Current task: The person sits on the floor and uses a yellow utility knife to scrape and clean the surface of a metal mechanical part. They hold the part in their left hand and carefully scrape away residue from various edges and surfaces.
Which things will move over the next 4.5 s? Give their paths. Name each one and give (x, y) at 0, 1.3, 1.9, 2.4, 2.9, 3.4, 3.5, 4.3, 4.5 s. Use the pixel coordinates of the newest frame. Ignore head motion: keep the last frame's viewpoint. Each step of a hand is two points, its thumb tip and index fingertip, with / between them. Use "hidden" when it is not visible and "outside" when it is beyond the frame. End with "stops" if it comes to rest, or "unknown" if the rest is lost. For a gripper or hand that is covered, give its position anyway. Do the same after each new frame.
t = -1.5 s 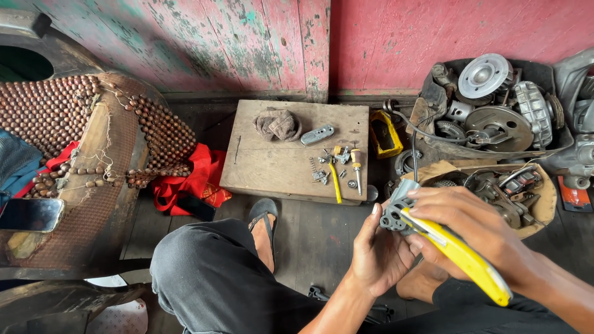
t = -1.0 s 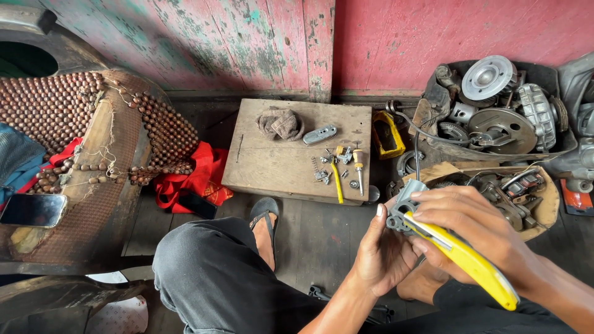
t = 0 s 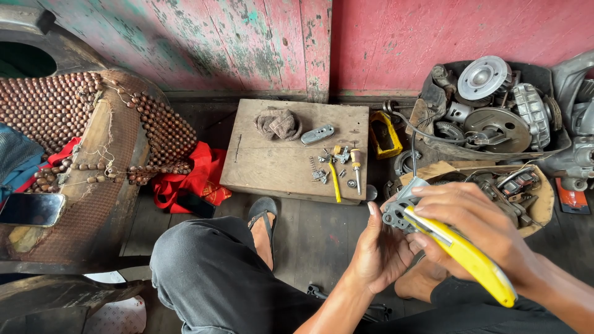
left hand: (373, 203)/(413, 192) (382, 211)/(411, 194) (377, 208)/(412, 192) stops

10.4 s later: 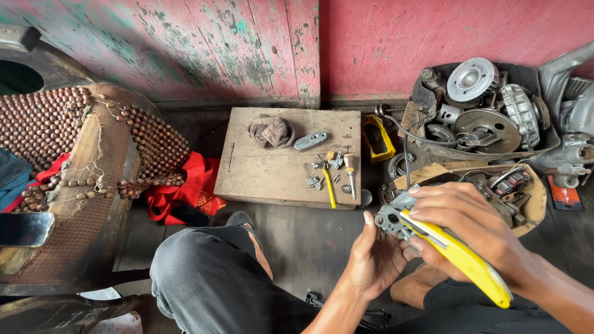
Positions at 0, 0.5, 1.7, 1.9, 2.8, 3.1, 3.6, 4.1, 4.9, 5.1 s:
yellow utility knife: (459, 255) (455, 260) (463, 255) (459, 259) (460, 272) (467, 263) (460, 272) (470, 270) (462, 265) (462, 265)
right hand: (413, 240)/(412, 217) (410, 245)/(407, 222) (415, 237)/(412, 216) (411, 242)/(411, 222) (412, 251)/(409, 231) (418, 246)/(415, 223) (410, 254)/(406, 232) (419, 249)/(412, 227) (420, 246)/(413, 219) (421, 245)/(410, 223)

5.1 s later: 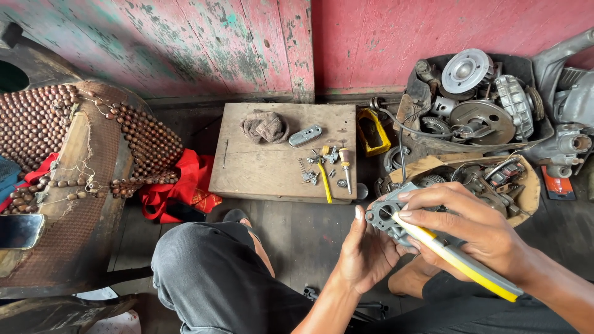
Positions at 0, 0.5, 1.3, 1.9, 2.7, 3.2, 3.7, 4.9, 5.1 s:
yellow utility knife: (457, 258) (476, 244) (468, 259) (466, 259) (486, 244) (462, 243) (458, 252) (482, 249) (480, 254)
left hand: (361, 208)/(404, 196) (364, 210)/(401, 195) (364, 210)/(401, 194) (365, 210)/(402, 195) (354, 205)/(410, 202) (356, 205)/(407, 201) (357, 206)/(401, 200) (356, 208)/(395, 185) (353, 207)/(395, 190)
right hand: (415, 240)/(404, 217) (423, 234)/(415, 213) (415, 244)/(407, 226) (411, 246)/(405, 227) (426, 230)/(419, 209) (415, 234)/(413, 211) (408, 244)/(406, 221) (426, 229)/(433, 213) (423, 234)/(436, 220)

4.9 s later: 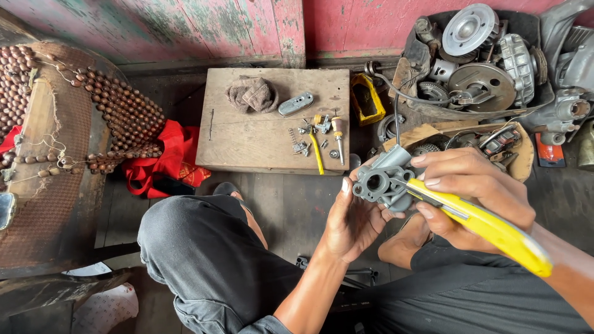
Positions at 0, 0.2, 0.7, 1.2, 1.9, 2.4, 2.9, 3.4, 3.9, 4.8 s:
yellow utility knife: (482, 223) (478, 227) (475, 229) (478, 232) (476, 239) (474, 240) (471, 238) (469, 242) (476, 241) (479, 242)
grey metal carburetor body: (384, 183) (384, 184) (383, 185) (386, 188) (384, 191) (385, 190) (384, 190) (386, 193) stops
left hand: (349, 180)/(389, 155) (346, 179)/(390, 160) (342, 180)/(387, 162) (346, 182)/(390, 164) (344, 179)/(392, 170) (345, 178)/(391, 168) (344, 177)/(390, 173) (347, 177)/(389, 181) stops
right hand: (423, 202)/(431, 185) (420, 207)/(434, 192) (420, 215)/(425, 196) (421, 218)/(428, 199) (420, 223)/(424, 200) (418, 222)/(424, 200) (416, 222)/(425, 199) (415, 228)/(424, 205) (418, 224)/(433, 208) (419, 222)/(433, 207)

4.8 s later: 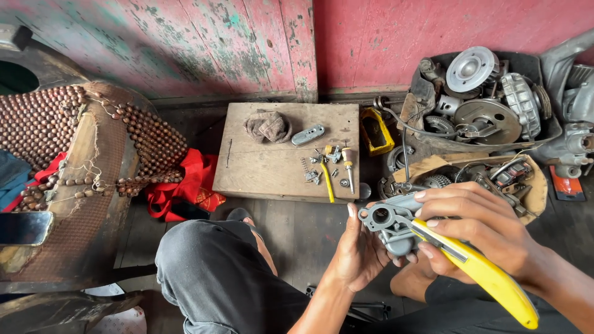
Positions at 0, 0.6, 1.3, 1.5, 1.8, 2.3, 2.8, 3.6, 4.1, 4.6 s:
yellow utility knife: (478, 269) (474, 269) (474, 268) (465, 276) (464, 274) (468, 272) (469, 269) stops
grey metal carburetor body: (391, 223) (391, 221) (388, 222) (384, 224) (382, 226) (382, 229) stops
left hand: (353, 206)/(398, 210) (356, 204)/(398, 208) (352, 202)/(403, 213) (348, 202)/(405, 217) (343, 203)/(399, 223) (345, 204)/(407, 220) (346, 211)/(393, 228) (346, 209)/(383, 236) (344, 209)/(388, 217) (344, 207)/(387, 213)
right hand: (421, 248)/(433, 234) (418, 247)/(427, 233) (417, 246)/(428, 233) (413, 253)/(420, 239) (413, 254)/(419, 235) (414, 253)/(422, 232) (417, 252)/(422, 226) (418, 247)/(421, 226) (415, 248)/(418, 227) (414, 251)/(415, 229)

